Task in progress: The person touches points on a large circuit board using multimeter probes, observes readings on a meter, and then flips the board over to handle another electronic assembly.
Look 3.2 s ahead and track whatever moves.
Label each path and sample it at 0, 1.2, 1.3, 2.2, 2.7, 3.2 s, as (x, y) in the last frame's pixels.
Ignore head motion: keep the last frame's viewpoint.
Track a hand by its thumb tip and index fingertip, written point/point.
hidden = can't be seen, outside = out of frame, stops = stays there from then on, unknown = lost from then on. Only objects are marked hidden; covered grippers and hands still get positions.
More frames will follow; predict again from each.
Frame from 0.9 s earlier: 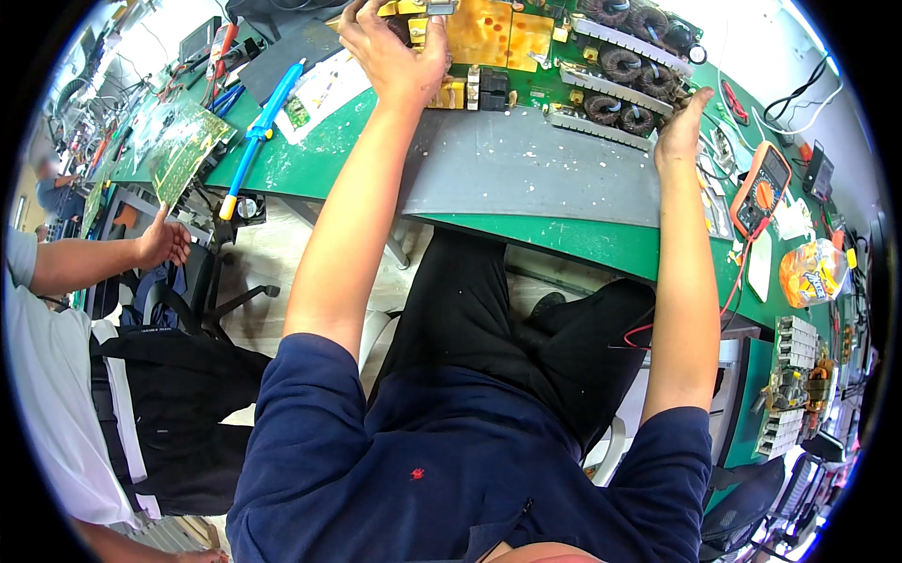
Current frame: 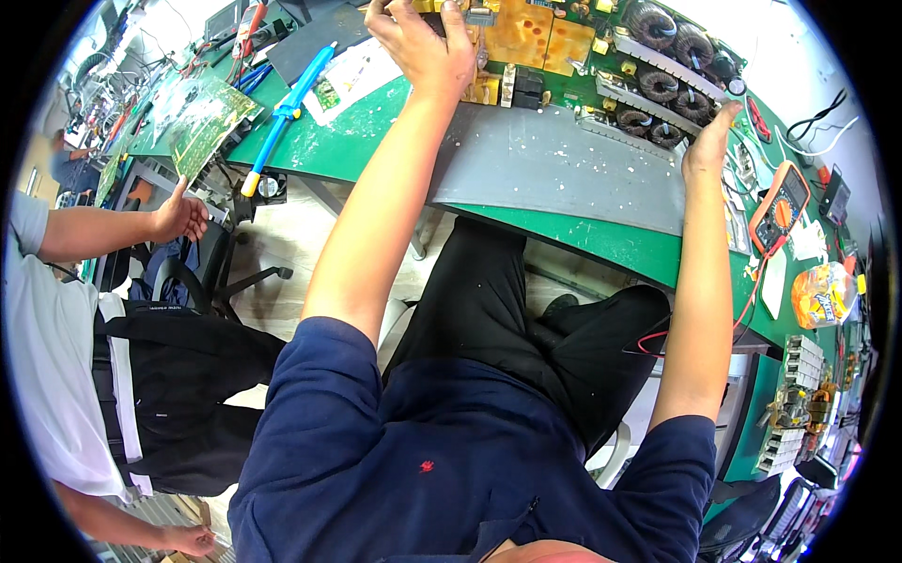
right hand: (741, 102)/(706, 86) (723, 92)/(700, 91) stops

